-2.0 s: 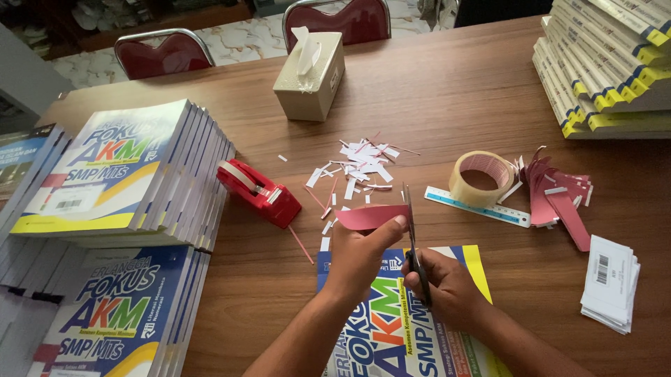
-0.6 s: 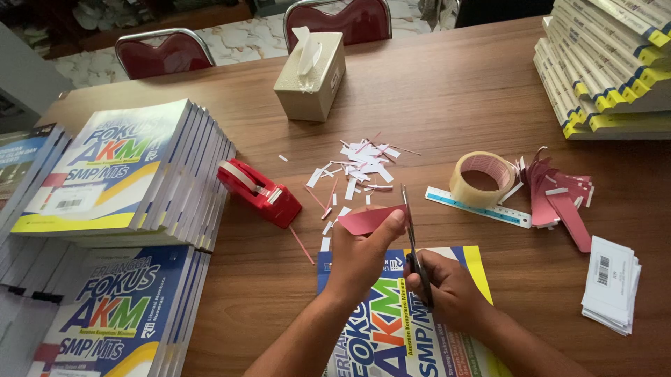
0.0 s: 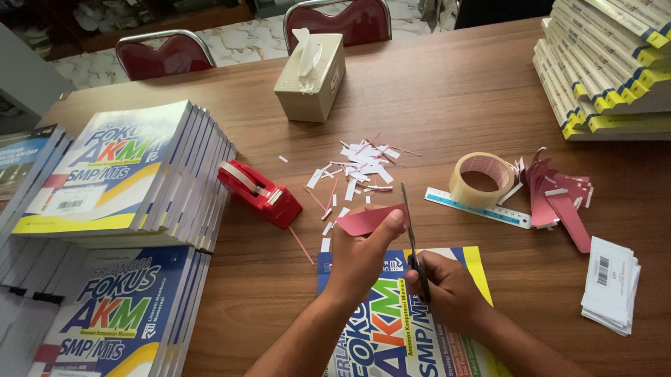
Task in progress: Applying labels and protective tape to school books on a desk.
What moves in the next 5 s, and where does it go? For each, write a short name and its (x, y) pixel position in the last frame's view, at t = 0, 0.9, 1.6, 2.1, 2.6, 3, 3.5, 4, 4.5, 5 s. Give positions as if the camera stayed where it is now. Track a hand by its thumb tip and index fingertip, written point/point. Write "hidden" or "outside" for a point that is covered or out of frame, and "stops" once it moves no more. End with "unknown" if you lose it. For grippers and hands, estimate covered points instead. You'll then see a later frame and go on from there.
pink paper label strip: (371, 220) (411, 237) (405, 243) (398, 238) (413, 311) (429, 364) (419, 348) (416, 354) (413, 342) (407, 331)
black-handled scissors: (413, 246) (469, 225) (463, 228) (464, 225) (445, 236) (448, 255) (446, 228) stops
blue and silver ruler: (477, 208) (477, 208) (477, 208) (477, 208) (477, 208) (477, 208) (477, 208) (477, 208) (507, 250) (520, 274)
left hand: (394, 216)/(398, 221) (411, 241)/(412, 240) (384, 214)/(389, 223) (374, 206)/(382, 213) (401, 293)/(406, 293) outside/(413, 366) outside/(436, 363) outside outside/(424, 365) outside/(420, 350)
right hand: (409, 269)/(413, 284) (433, 253)/(438, 246) (427, 261)/(430, 257) (430, 252)/(431, 247) (461, 256)/(467, 226) (464, 259)/(470, 234) (470, 286)/(483, 273) (484, 253)/(496, 220) (527, 279)/(530, 262) (551, 308)/(558, 291)

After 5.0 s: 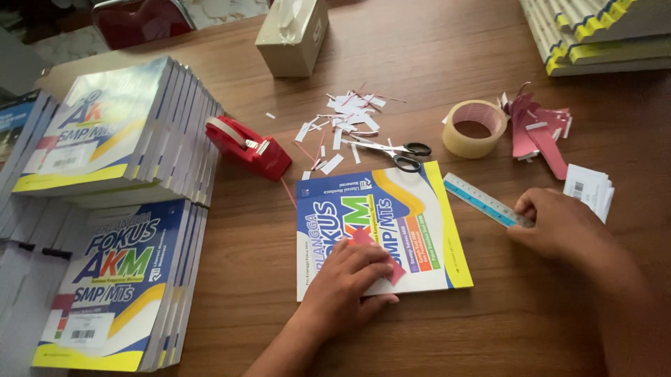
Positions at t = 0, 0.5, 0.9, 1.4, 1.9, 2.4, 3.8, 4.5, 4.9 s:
pink paper label strip: (379, 257) (397, 285) (400, 287) (401, 259) (403, 279) (411, 287) (412, 290) stops
blue and silver ruler: (490, 206) (496, 210) (494, 215) (483, 222) (479, 228) (479, 280) (472, 280) stops
left hand: (394, 300)/(390, 272) (394, 293)/(395, 276) (386, 293)/(397, 281) (381, 291)/(388, 262) (398, 284)/(407, 265) (416, 304)/(409, 268) (423, 313)/(410, 262) (420, 319)/(409, 266) (421, 321)/(410, 268)
right hand: (518, 235)/(525, 220) (536, 233)/(533, 208) (511, 244)/(519, 214) (504, 244)/(506, 216) (504, 249)/(501, 219) (505, 297)/(491, 262) (493, 298)/(480, 275) stops

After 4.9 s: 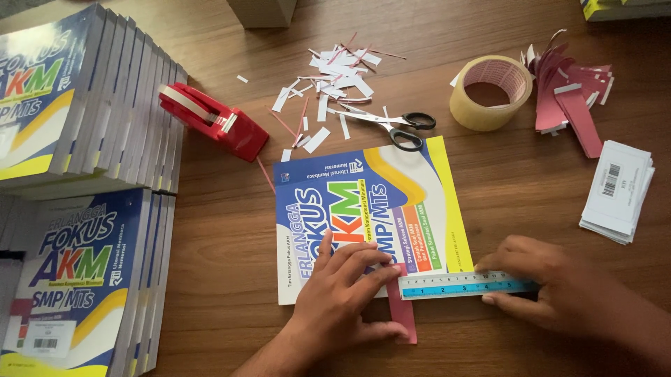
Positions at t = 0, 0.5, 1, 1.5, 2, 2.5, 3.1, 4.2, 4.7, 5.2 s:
blue and silver ruler: (471, 283) (470, 284) (470, 287) (470, 287) (470, 287) (478, 284) (468, 232) hidden hidden hidden
left hand: (410, 334)/(399, 272) (407, 333)/(398, 270) (408, 332)/(398, 270) (407, 332)/(398, 271) (409, 336)/(399, 270) (409, 336)/(399, 272) (383, 311)/(399, 271) (379, 304)/(385, 295) unknown
right hand: (493, 300)/(480, 273) (495, 301)/(481, 274) (492, 304)/(481, 278) (493, 305)/(481, 278) (493, 302)/(480, 277) (500, 298)/(486, 272) (482, 259)/(492, 220) (240, 147)/(245, 145) (213, 140)/(230, 152) (214, 146)/(213, 150)

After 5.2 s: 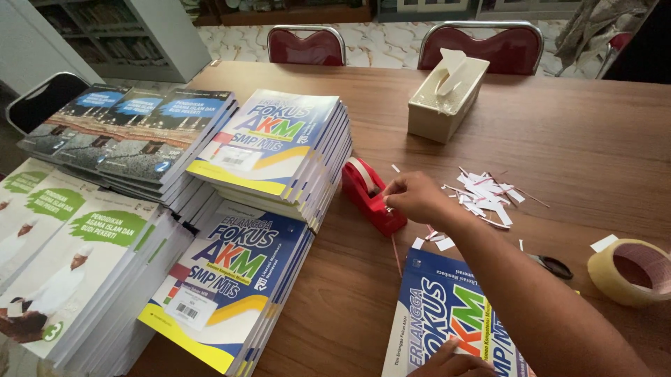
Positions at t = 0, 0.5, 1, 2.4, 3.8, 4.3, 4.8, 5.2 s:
left hand: (476, 376)/(491, 367) outside/(495, 370) outside/(494, 373) outside outside/(521, 373) outside/(523, 369) outside/(524, 373) outside/(522, 362)
right hand: (391, 203)/(386, 204) (394, 211)/(400, 195) (399, 212)/(407, 194) outside outside/(531, 353) outside/(526, 336) outside/(532, 343) (586, 375)/(586, 354)

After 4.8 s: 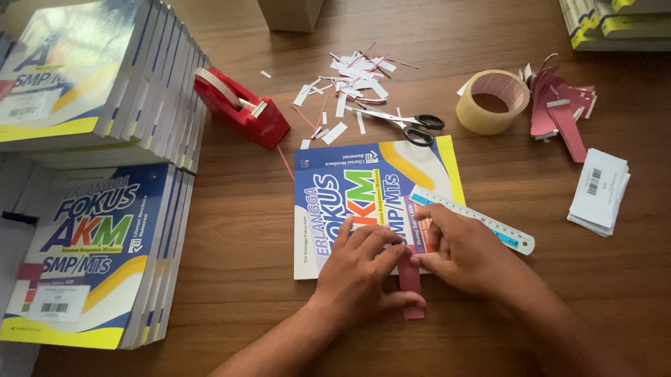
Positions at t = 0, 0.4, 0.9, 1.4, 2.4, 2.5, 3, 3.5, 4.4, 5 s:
blue and silver ruler: (472, 220) (471, 220) (496, 188) (516, 189) stops
roll of wide clear tape: (492, 102) (492, 102) (492, 102) (492, 102) (440, 200) (436, 210) (445, 201) (465, 206) (468, 208) (471, 211)
left hand: (421, 300)/(406, 250) (404, 276)/(398, 241) (416, 282)/(403, 241) (407, 268)/(401, 228) (418, 253)/(392, 172) (429, 254)/(401, 148) (456, 294)/(461, 165) (437, 235)/(456, 184) (425, 221)/(424, 212) (417, 225)/(420, 220)
right hand: (421, 264)/(415, 222) (458, 232)/(456, 213) (491, 191)/(494, 175) (492, 151)/(507, 116) (444, 252)/(427, 223) (447, 267)/(425, 237) (473, 236)/(448, 225) (455, 255)/(450, 226) (451, 255)/(453, 248) (452, 258)/(456, 251)

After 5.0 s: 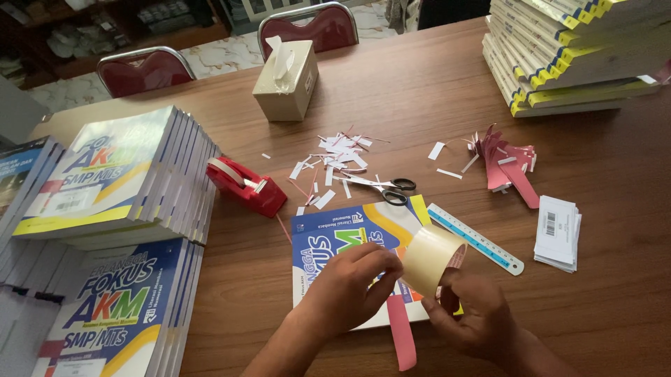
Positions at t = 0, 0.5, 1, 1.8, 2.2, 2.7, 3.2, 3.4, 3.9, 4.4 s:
roll of wide clear tape: (434, 261) (432, 260) (437, 257) (433, 245) (426, 245) (427, 247) (418, 254) (429, 251) (434, 262) (423, 269)
left hand: (393, 276)/(394, 271) (399, 264)/(395, 263) (396, 271)/(398, 267) (398, 268)/(398, 269) (402, 267)/(405, 247) (393, 261)/(398, 261) (395, 261)/(396, 263) (405, 267)/(403, 269) (422, 282)/(411, 256) (406, 270)/(404, 269)
right hand: (429, 303)/(431, 296) (429, 303)/(432, 298) (433, 298)/(429, 280) (435, 275)/(437, 265) (434, 281)/(440, 267) (431, 287)/(432, 270) (423, 292)/(433, 271) (425, 284)/(440, 277) (421, 295)/(439, 282) (422, 306)/(418, 293)

